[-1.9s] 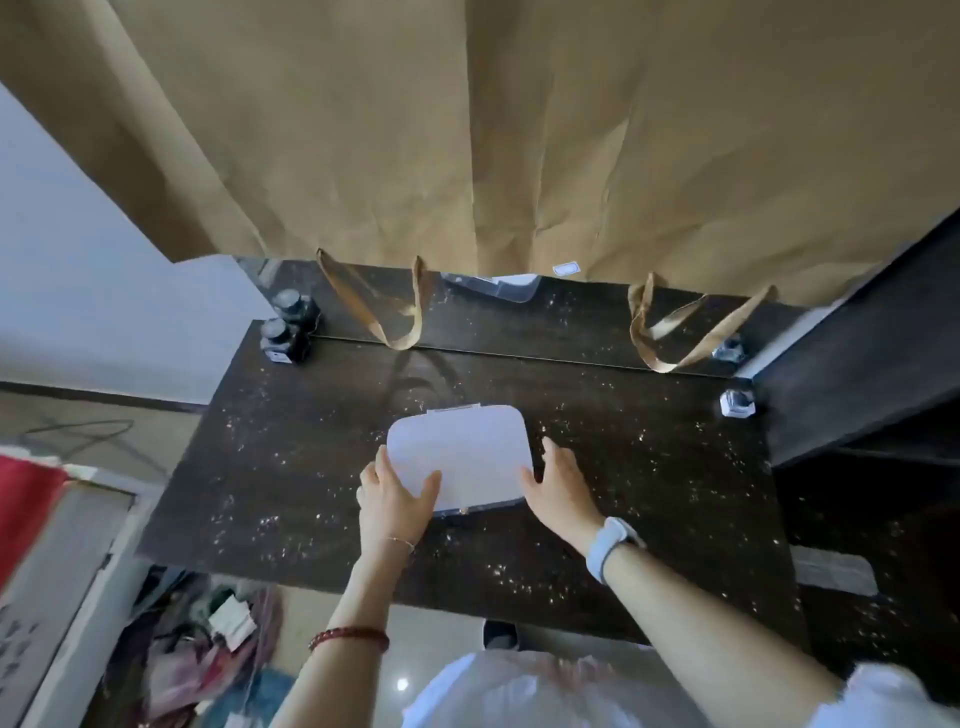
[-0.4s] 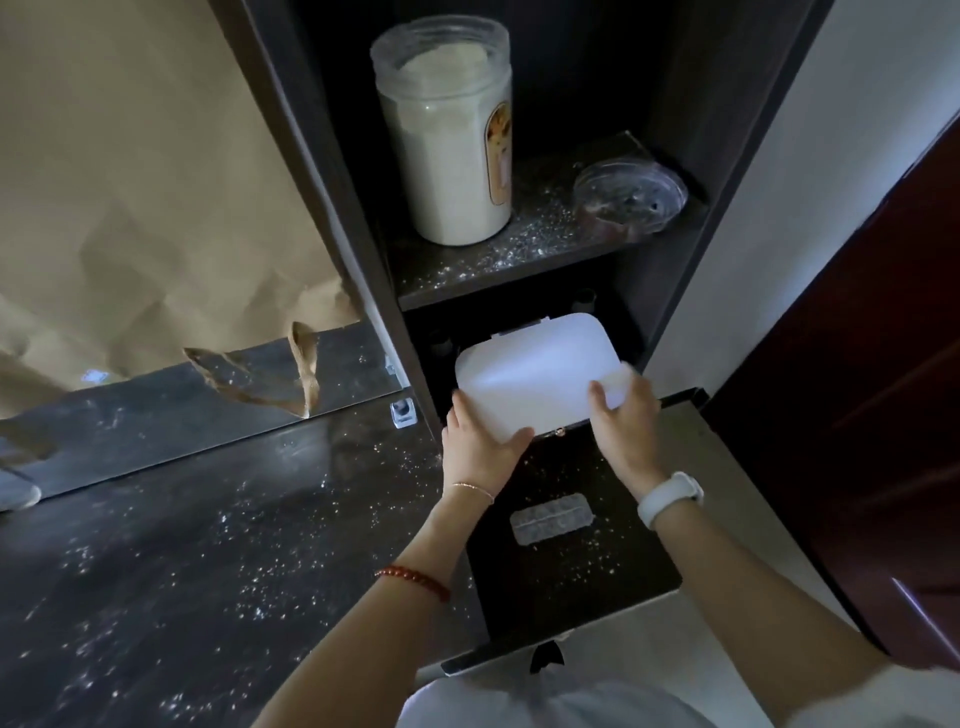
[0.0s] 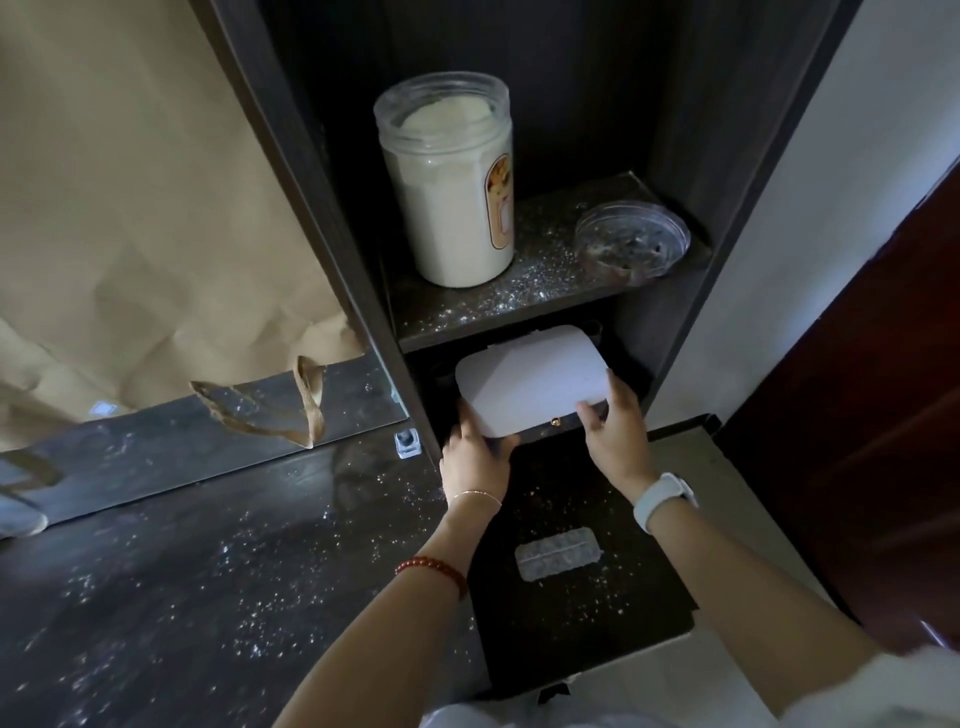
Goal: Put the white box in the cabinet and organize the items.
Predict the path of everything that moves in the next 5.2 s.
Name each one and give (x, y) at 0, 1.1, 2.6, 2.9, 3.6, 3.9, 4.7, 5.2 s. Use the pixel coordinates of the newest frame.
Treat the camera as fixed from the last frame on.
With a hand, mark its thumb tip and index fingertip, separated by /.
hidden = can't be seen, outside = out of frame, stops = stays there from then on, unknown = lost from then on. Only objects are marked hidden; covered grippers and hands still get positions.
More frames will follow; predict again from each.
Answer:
small clear bottle with black cap: (408, 443) (408, 443) (461, 515) (503, 391) (536, 349) stops
small translucent plastic case: (558, 554) (558, 554) (551, 533) (590, 395) (583, 353) (577, 360) stops
left hand: (511, 434)/(454, 396) (410, 463)/(398, 424) (471, 527)/(454, 497) (515, 401)/(499, 374) (544, 417)/(517, 370) (384, 607)/(360, 568) outside outside
right hand: (580, 400)/(605, 365) (490, 469)/(491, 415) (558, 566)/(556, 507) (579, 418)/(602, 372) (572, 405)/(569, 369) (468, 611)/(463, 583) outside outside

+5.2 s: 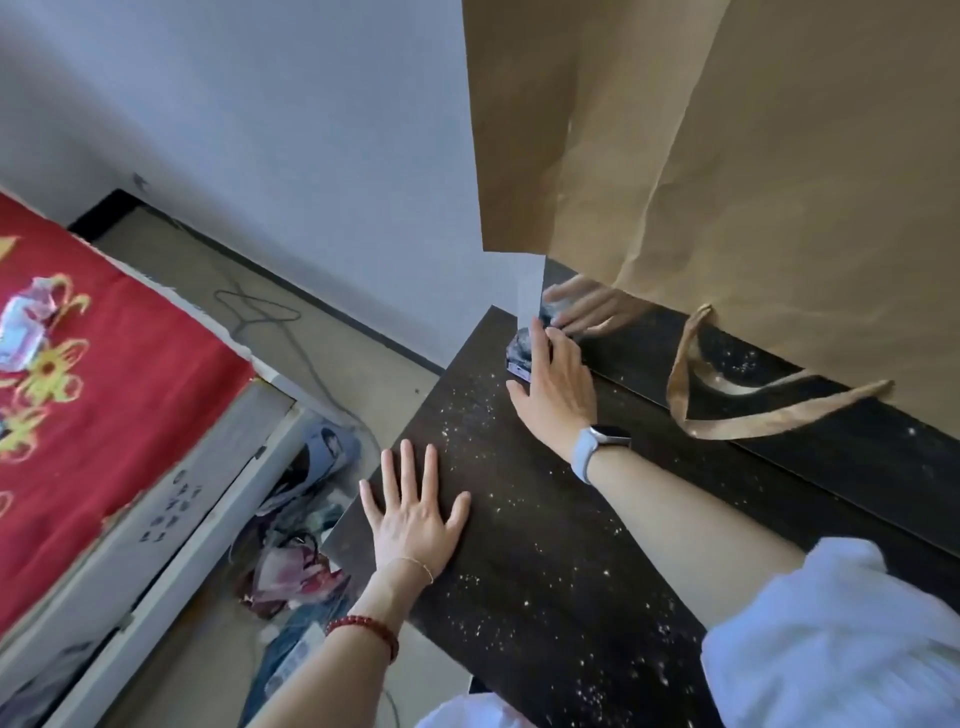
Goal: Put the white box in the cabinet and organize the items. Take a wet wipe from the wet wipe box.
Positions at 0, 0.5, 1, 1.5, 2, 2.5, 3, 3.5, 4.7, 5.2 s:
black ink bottle with white label: (523, 354) (518, 408) outside outside outside outside outside hidden hidden hidden
left hand: (461, 488)/(420, 442) (462, 488)/(424, 442) (628, 643)/(621, 576) outside outside outside outside unknown
right hand: (510, 380)/(537, 320) (498, 422)/(524, 385) outside outside outside outside outside unknown

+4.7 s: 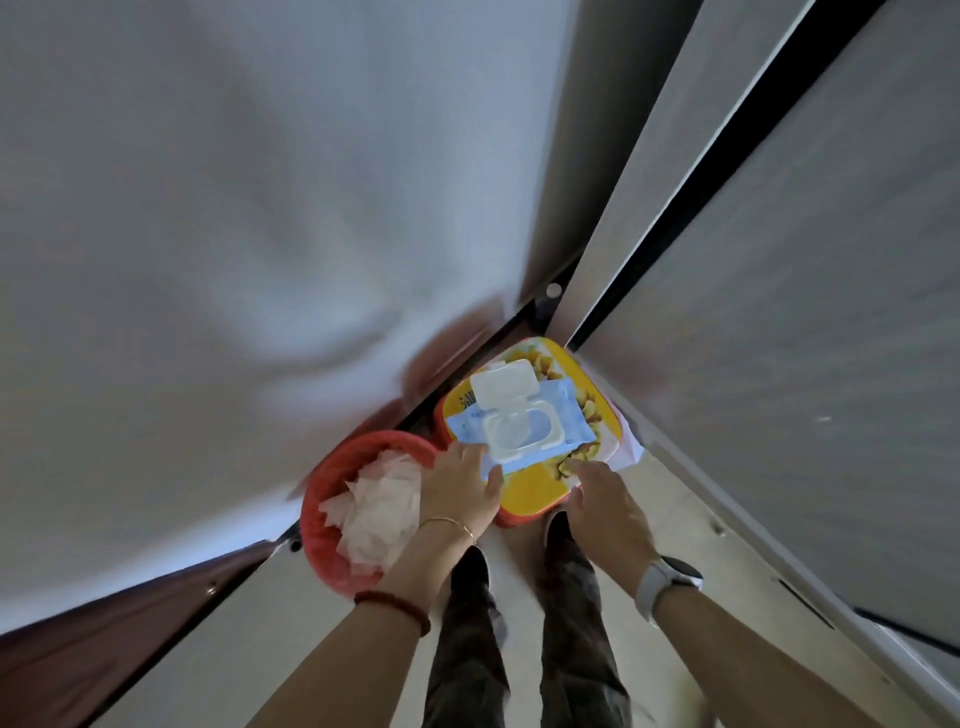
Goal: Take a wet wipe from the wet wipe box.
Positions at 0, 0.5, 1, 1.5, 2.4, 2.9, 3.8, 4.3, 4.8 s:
left hand: (495, 464)/(483, 445) (506, 425)/(500, 440) (483, 440)/(475, 448) stops
right hand: (576, 482)/(571, 456) (556, 432)/(548, 423) (529, 436)/(530, 433) (536, 425)/(533, 430) (533, 434)/(535, 436) (529, 426)/(534, 428) stops

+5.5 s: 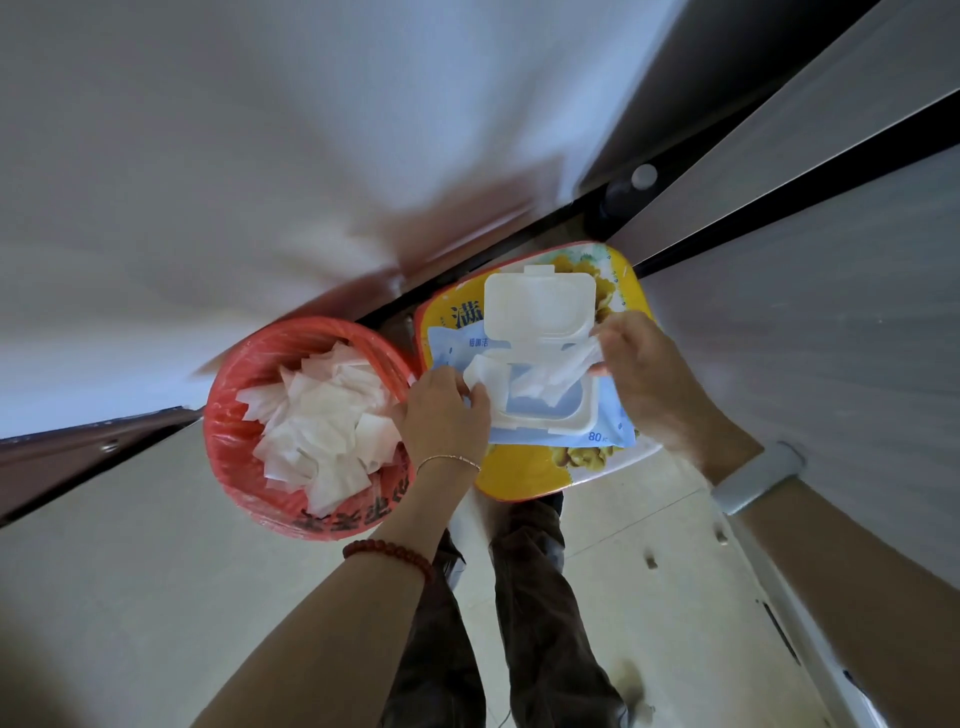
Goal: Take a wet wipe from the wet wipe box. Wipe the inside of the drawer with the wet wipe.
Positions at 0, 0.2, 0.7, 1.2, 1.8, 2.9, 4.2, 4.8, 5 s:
white wet wipe: (558, 371) (624, 319) hidden hidden hidden hidden outside outside outside
right hand: (600, 325)/(583, 340) (718, 269)/(704, 280) unknown

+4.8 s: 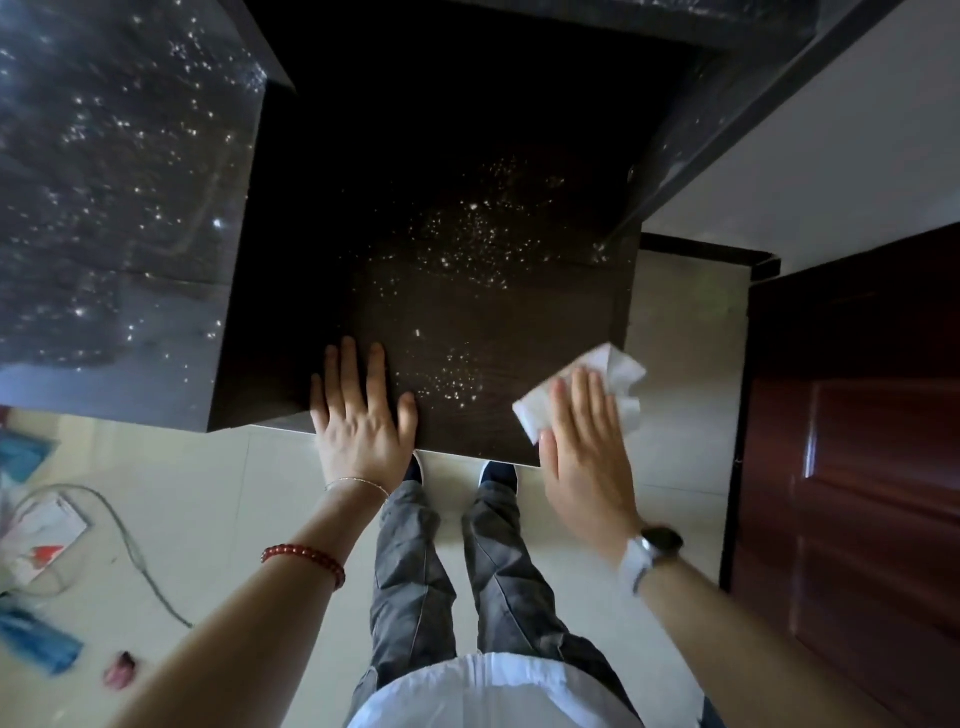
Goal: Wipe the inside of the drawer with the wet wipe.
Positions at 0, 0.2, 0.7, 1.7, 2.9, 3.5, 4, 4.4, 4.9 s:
white wet wipe: (582, 390) (594, 342) (580, 303) (462, 217) (447, 181) (383, 245) (374, 347) (365, 346) (370, 355)
left hand: (406, 393)/(368, 350) (405, 393)/(368, 350) (404, 392)/(369, 351) (403, 393)/(368, 351) (403, 392)/(367, 350) (397, 397)/(370, 355) (358, 469)/(347, 422) (311, 477)/(298, 436) (334, 472)/(323, 426)
right hand: (549, 427)/(560, 377) (562, 370)/(585, 322) (545, 312)/(546, 290) (433, 259)/(444, 193) (426, 231)/(403, 167) (380, 298)/(341, 243) (366, 397)/(320, 356) (344, 396)/(320, 344) (347, 404)/(324, 347)

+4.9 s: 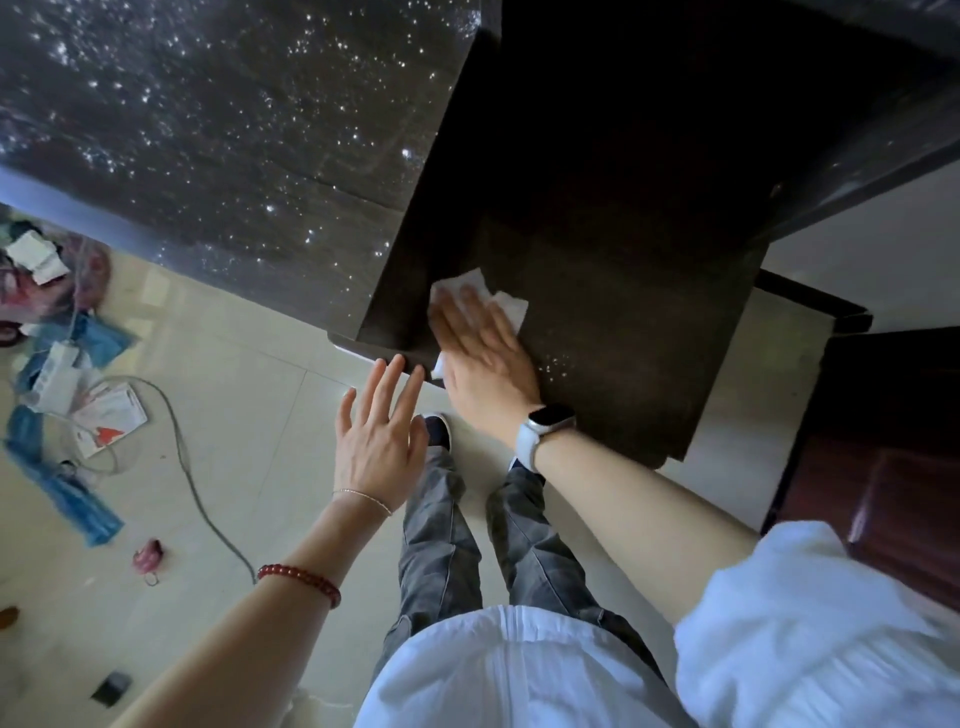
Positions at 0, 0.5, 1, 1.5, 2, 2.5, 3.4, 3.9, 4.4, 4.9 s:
white wet wipe: (475, 312) (526, 343) (550, 335) (724, 278) (721, 280) (588, 412) (389, 367) (273, 352) (81, 375) (253, 180)
left hand: (418, 414)/(415, 369) (469, 407)/(467, 359) (476, 401)/(461, 361) (516, 402)/(493, 356) (509, 401)/(495, 353) (436, 428)/(443, 371) (257, 400)/(258, 341) (187, 370)/(175, 300) (67, 338)/(83, 358) (204, 168)/(213, 186)
right hand: (444, 354)/(435, 296) (491, 382)/(490, 333) (524, 377)/(514, 328) (700, 294)/(746, 250) (696, 305)/(743, 259) (541, 438)/(574, 388) (368, 399)/(386, 348) (277, 377)/(268, 335) (104, 331)/(85, 298) (329, 153)/(324, 150)

